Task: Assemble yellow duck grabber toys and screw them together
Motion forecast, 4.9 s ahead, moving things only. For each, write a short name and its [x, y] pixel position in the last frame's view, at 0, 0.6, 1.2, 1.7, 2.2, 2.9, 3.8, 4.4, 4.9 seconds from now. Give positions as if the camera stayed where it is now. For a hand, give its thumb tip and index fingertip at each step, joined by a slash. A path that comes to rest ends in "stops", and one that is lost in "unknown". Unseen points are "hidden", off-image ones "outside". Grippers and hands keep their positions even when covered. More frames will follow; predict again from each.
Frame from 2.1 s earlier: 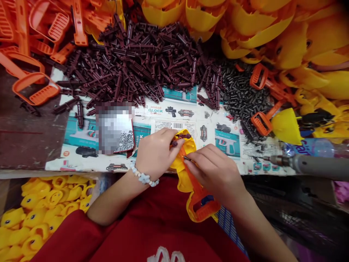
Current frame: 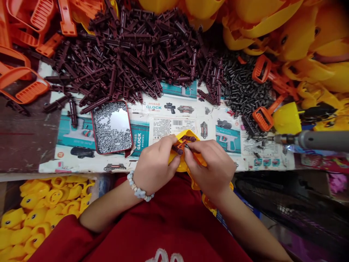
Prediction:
yellow duck shell half with orange trigger: [188, 164] [197, 171] [177, 130] [167, 138] [164, 126] [185, 122] [193, 123] [215, 97] [168, 207]
yellow duck shell cover half: hidden hidden hidden [208, 48] [195, 149] [210, 143] [206, 142] [239, 114] [120, 187]
left hand: [177, 152]/[178, 140] [178, 157]/[181, 140] [149, 148]/[141, 131] [149, 144]/[141, 128] [127, 138]/[122, 122] [140, 158]/[155, 145] [145, 168]/[159, 155] [152, 165]/[148, 149] unknown
right hand: [188, 145]/[187, 147] [202, 149]/[208, 127] unknown

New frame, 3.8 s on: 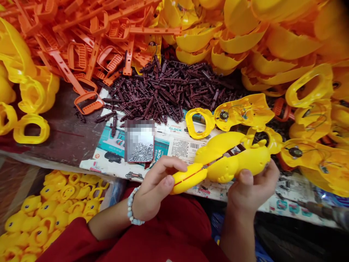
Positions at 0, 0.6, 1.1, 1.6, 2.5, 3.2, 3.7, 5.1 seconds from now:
yellow duck shell half with orange trigger: [213, 151] [235, 133] [186, 221] [198, 218] [222, 230] [224, 242] [221, 241] [228, 244]
yellow duck shell cover half: [224, 170] [256, 151] [150, 192] [167, 205] [193, 217] [193, 230] [193, 232] [197, 234]
left hand: [173, 181]/[183, 173] [175, 180]/[172, 165] unknown
right hand: [241, 169]/[263, 156] [224, 173]/[220, 159] [199, 178]/[204, 159] [206, 183]/[201, 165] [228, 150]/[210, 145] [218, 158]/[214, 159] [222, 167]/[213, 164] [227, 176]/[228, 161]

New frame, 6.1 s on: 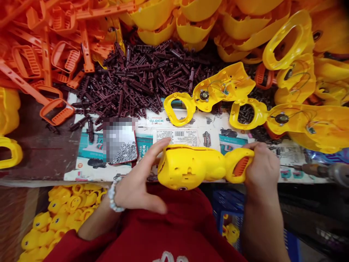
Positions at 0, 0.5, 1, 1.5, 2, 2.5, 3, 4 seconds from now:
yellow duck shell half with orange trigger: [204, 151] [198, 154] [199, 157] [196, 157] [195, 156] [197, 158] [193, 157] [204, 138]
yellow duck shell cover half: [202, 167] [191, 163] [190, 164] [189, 166] [188, 165] [188, 166] [190, 177] [195, 140]
left hand: [167, 202]/[170, 143] [162, 177]/[165, 140] [164, 169]/[163, 146] [169, 176]/[173, 147] [170, 178]/[170, 147] [163, 182]/[171, 141] [177, 198]/[172, 143] [130, 140]/[148, 132]
right hand: [265, 142]/[245, 150] [171, 180]/[182, 146] [171, 178]/[179, 148] [174, 182]/[180, 153] [175, 179]/[179, 152] [174, 180]/[178, 151] [203, 159]/[195, 152] [232, 188]/[212, 172]

